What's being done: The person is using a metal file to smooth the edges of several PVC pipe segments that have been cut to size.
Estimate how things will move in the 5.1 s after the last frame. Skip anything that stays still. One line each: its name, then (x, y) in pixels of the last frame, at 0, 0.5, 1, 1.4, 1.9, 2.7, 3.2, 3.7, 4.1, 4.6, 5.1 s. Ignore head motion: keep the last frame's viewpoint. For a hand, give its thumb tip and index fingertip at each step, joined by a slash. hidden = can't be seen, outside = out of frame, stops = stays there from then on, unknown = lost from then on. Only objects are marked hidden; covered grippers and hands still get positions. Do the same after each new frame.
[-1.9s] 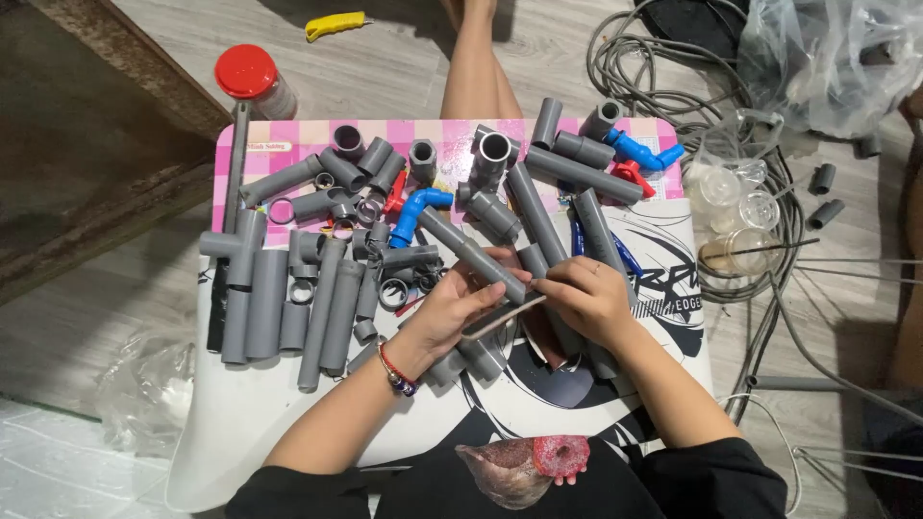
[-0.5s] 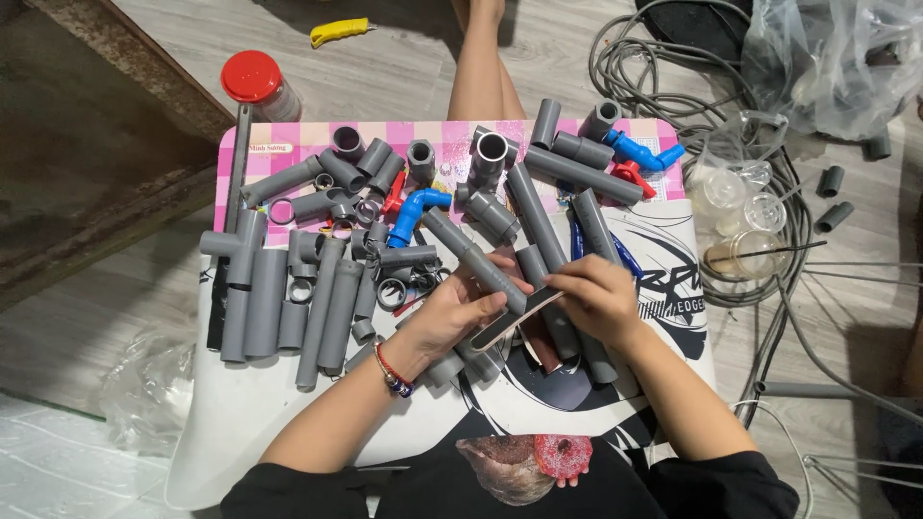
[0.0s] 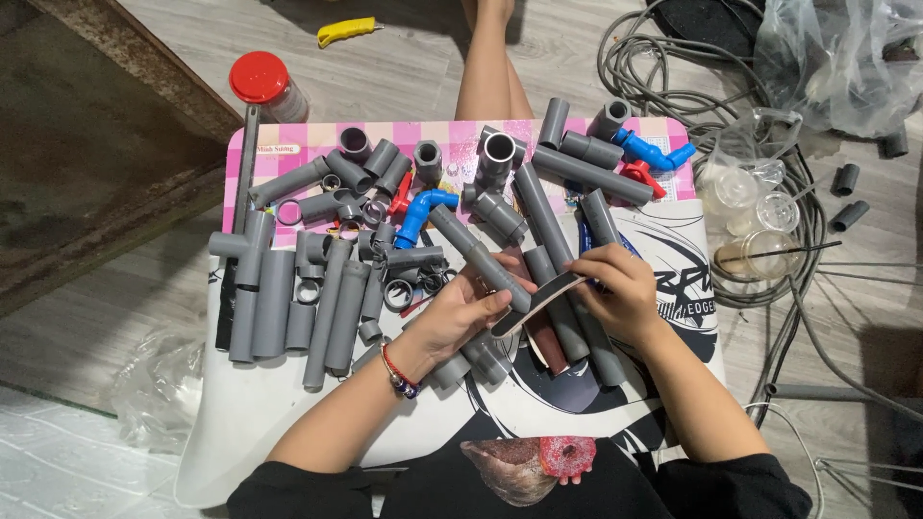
flat dark file: (537, 303) (547, 298) (520, 320) (525, 317) (541, 296) (511, 331) (509, 330) (504, 321) (510, 314) stops
right hand: (571, 279)/(569, 265) (579, 278)/(575, 262) (553, 291)/(553, 275) (559, 291)/(557, 275) (571, 284)/(567, 276) (544, 302)/(541, 290) (543, 298)/(541, 290) (538, 294)/(538, 285) stops

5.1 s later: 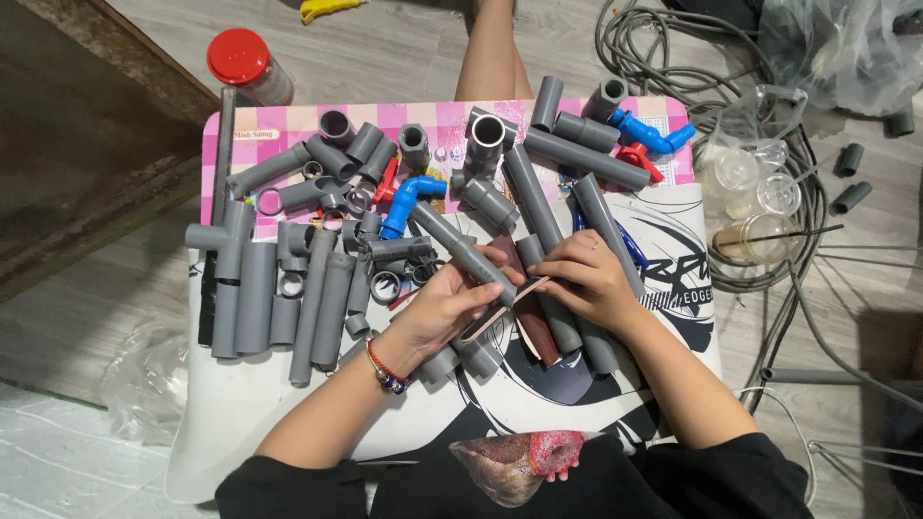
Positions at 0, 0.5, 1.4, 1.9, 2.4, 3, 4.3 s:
right hand: (536, 282)/(534, 271) (543, 279)/(543, 267) (544, 280)/(542, 269) (548, 290)/(548, 280) (561, 287)/(559, 278) (559, 285)/(560, 277) (542, 285)/(542, 277)

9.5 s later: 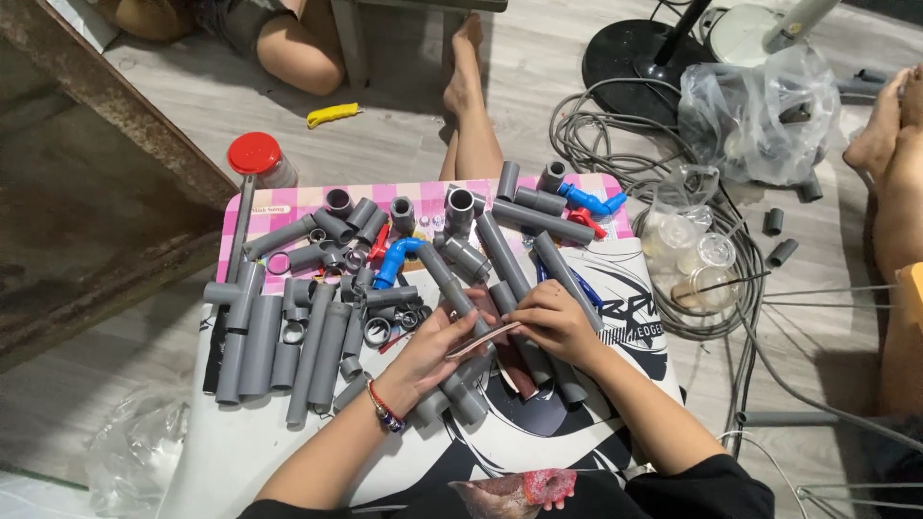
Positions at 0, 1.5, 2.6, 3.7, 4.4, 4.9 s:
flat dark file: (483, 339) (475, 363) (480, 364) (478, 361) stops

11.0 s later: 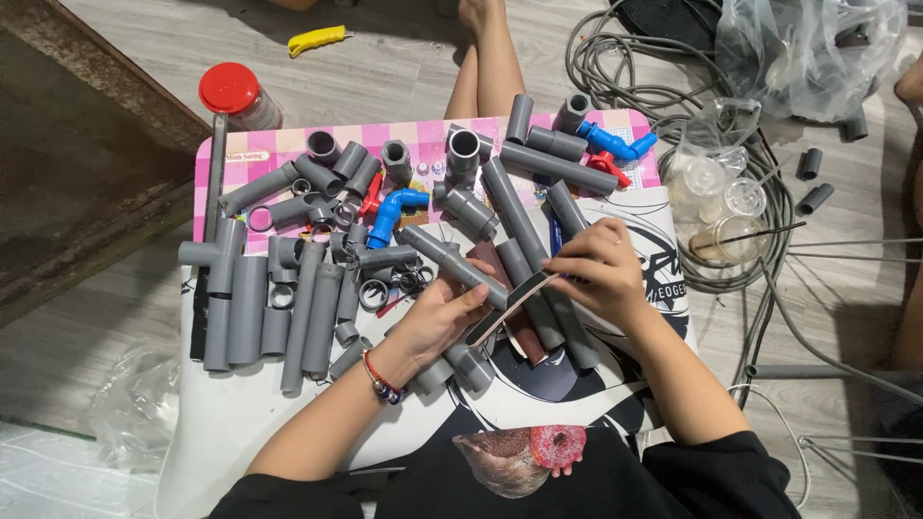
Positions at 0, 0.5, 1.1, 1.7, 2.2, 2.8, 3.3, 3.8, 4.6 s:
flat dark file: (511, 307) (500, 314) (510, 309) (629, 221) (483, 341) (509, 312) (491, 326) (521, 296) (507, 314)
right hand: (542, 278)/(546, 268) (535, 284)/(540, 274) (541, 281)/(546, 270) (621, 223)/(629, 224) (517, 315)/(525, 302) (541, 287)/(549, 268) (521, 298)/(529, 283) (554, 271)/(562, 253) (537, 287)/(548, 269)

